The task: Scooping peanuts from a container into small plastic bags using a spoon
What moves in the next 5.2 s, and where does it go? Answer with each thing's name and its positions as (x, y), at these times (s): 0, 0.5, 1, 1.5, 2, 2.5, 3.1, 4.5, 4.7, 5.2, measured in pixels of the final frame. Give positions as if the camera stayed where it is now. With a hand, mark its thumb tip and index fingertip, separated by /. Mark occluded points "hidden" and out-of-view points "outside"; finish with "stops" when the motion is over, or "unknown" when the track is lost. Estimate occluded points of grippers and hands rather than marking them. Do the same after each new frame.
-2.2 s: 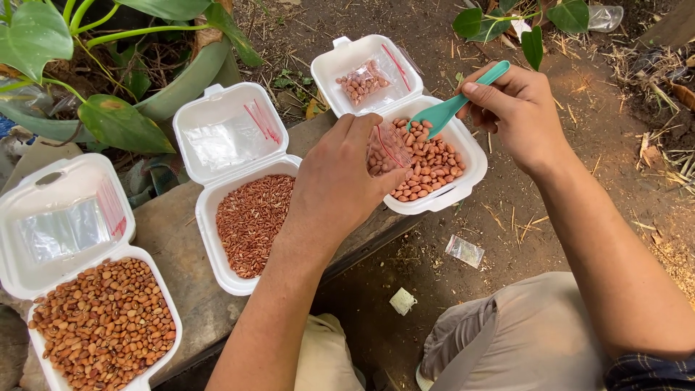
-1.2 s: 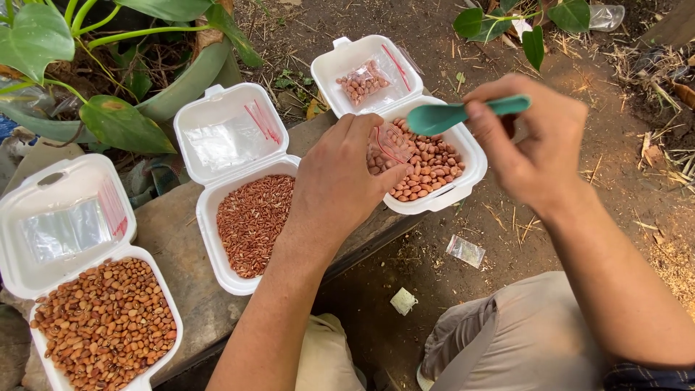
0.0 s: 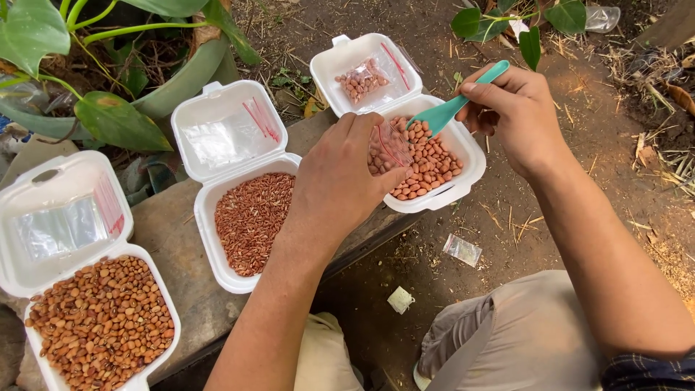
teal plastic spoon: (452, 106) (439, 116) (466, 96) (447, 112) (451, 106) (432, 118) (455, 105) (450, 118) (451, 113) (453, 103)
right hand: (463, 87)/(462, 99) (450, 101)/(446, 106) (483, 83)/(479, 90) (452, 97)/(449, 109) (460, 88)/(459, 98) (440, 104)/(435, 111) (474, 96)/(465, 94) (455, 102)/(455, 112) (459, 96)/(460, 109) (466, 82)/(463, 90)

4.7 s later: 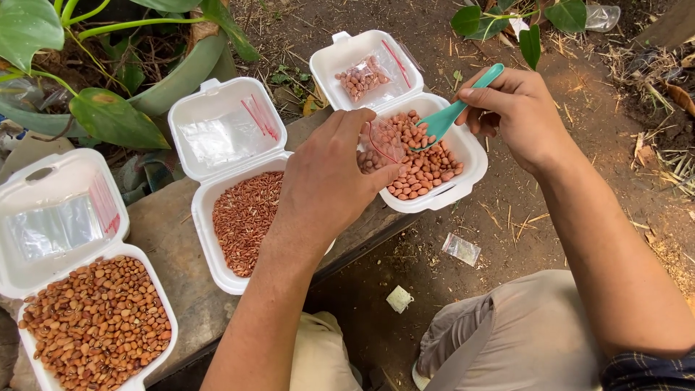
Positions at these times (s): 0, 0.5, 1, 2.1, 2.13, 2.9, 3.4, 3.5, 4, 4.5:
teal plastic spoon: (453, 112) (455, 102) (441, 121) (440, 110) (441, 109) (456, 101) (440, 115) (438, 116) (446, 99) (445, 104)
small zip bag with peanuts: (379, 148) (379, 148) (378, 146) (372, 148) (372, 148) (363, 142) (361, 145) (363, 144) (365, 147) (359, 143)
left hand: (400, 168)/(372, 122) (401, 173)/(370, 120) (401, 167)/(368, 119) (390, 169)/(362, 117) (390, 170)/(362, 116) (379, 161)/(360, 126) (377, 161)/(358, 113) (378, 164)/(360, 113) (380, 169)/(359, 116) (371, 157)/(356, 123)
right hand: (460, 95)/(462, 108) (469, 80)/(465, 89) (455, 119)/(450, 122) (453, 94)/(452, 101) (455, 93)/(453, 100) (470, 84)/(464, 92) (449, 100)/(447, 108) (446, 101)/(444, 113) (463, 80)/(458, 87) (459, 89)/(456, 97)

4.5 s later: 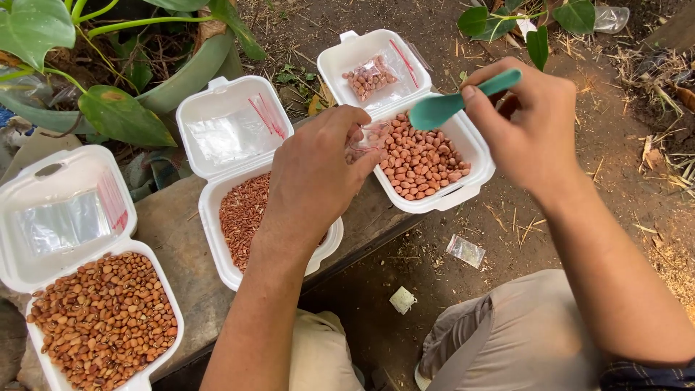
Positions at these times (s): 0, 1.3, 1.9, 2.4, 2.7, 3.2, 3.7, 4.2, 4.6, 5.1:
teal plastic spoon: (456, 102) (500, 111) (500, 111) (500, 111) (500, 111) (500, 111) (500, 111) (500, 111) (471, 113) (456, 116)
small zip bag with peanuts: (367, 141) (410, 116) (399, 126) (398, 131) (389, 125) (379, 132) (379, 147) (369, 145) stops
left hand: (379, 156)/(364, 121) (403, 150)/(411, 111) (398, 135)/(390, 128) (384, 111)/(390, 95) (428, 133)/(391, 97) (411, 124)/(391, 114) (414, 173)/(394, 140) (399, 146)/(388, 130) (399, 151)/(383, 129) (395, 151)/(379, 131)
right hand: (469, 88)/(465, 96) (409, 167)/(403, 112) (407, 144)/(396, 115) (421, 119)/(412, 113) (408, 132)/(403, 130) (402, 141)/(393, 131) (404, 146)/(399, 141) (467, 117)/(482, 77) (467, 112)/(464, 106) (455, 104)/(455, 119)

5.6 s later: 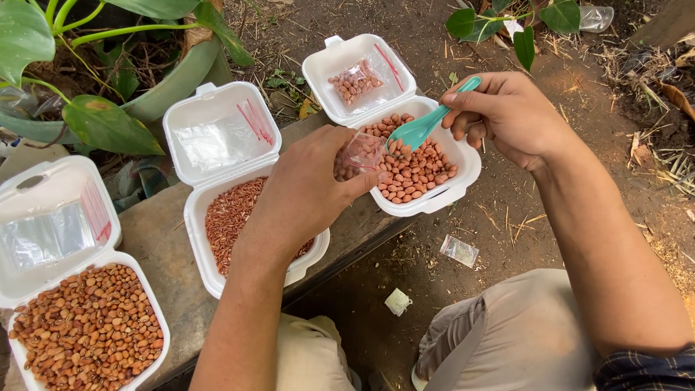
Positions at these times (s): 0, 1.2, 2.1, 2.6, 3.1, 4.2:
teal plastic spoon: (432, 119) (408, 115) (440, 106) (422, 133) (442, 105) (430, 121)
left hand: (380, 176)/(364, 139) (371, 172)/(351, 145) (370, 174)/(345, 164) (373, 173)/(350, 162) (368, 172)/(357, 156) (372, 174)/(350, 168)
right hand: (445, 101)/(444, 109) (435, 124)/(426, 116) (453, 83)/(454, 93) (426, 118)/(428, 127) (458, 83)/(458, 93) (437, 105)/(439, 111)

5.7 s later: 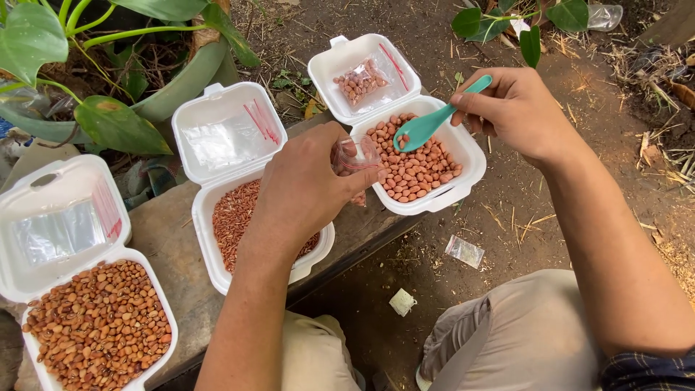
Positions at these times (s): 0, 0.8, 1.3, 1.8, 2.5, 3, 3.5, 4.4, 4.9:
teal plastic spoon: (438, 118) (421, 133) (446, 96) (449, 108) (437, 122) (425, 115) (440, 118) (423, 140) (423, 140)
small zip bag with peanuts: (354, 159) (358, 155) (358, 154) (360, 152) (359, 153) (359, 157) (359, 160) (382, 172) (394, 152)
left hand: (380, 172)/(343, 172) (370, 168)/(355, 116) (369, 170)/(360, 116) (374, 168)/(358, 115) (374, 171)/(359, 117) (374, 168)/(361, 119) (361, 164)/(356, 141) (388, 127)/(353, 141) (391, 130)/(397, 119)
right hand: (451, 99)/(456, 114) (432, 116)/(434, 127) (470, 76)/(475, 88) (467, 96)/(469, 102) (450, 103)/(455, 114) (445, 98)/(440, 105) (456, 103)/(456, 108) (391, 161)/(384, 135) (406, 142)/(402, 122)

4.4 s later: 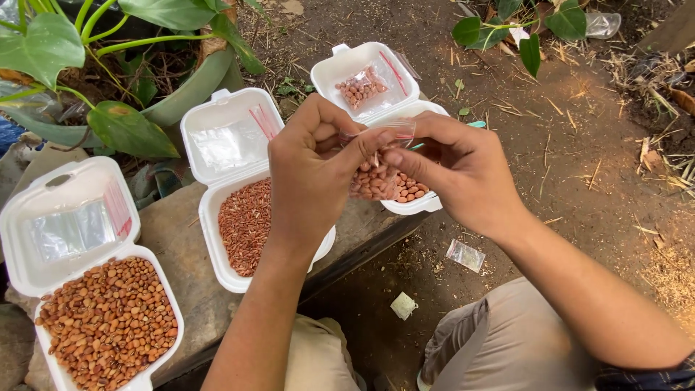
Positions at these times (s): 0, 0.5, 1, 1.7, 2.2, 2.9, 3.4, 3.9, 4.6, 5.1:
small zip bag with peanuts: (378, 165) (388, 146) (353, 119) (344, 132) (355, 132) (383, 55) (344, 92) (348, 88) stops
empty clear zip bag: hidden hidden hidden hidden hidden hidden hidden (397, 68) (435, 11) (397, 132)
left hand: (386, 130)/(353, 143) (389, 132)/(395, 122) (351, 101)/(350, 85) (342, 105)/(347, 90) (337, 102)/(353, 94) (275, 91)/(294, 73) (270, 93)/(290, 87) (277, 94)/(295, 90) (306, 96)/(311, 81) (395, 146)/(374, 141)
right hand: (390, 162)/(383, 137) (404, 145)/(400, 125) (376, 91)/(389, 60) (371, 104)/(370, 91) (381, 100)/(381, 91) (410, 19)/(405, 18) (371, 71)/(373, 78) (407, 81)/(402, 63) (466, 4)/outside (423, 130)/(411, 117)

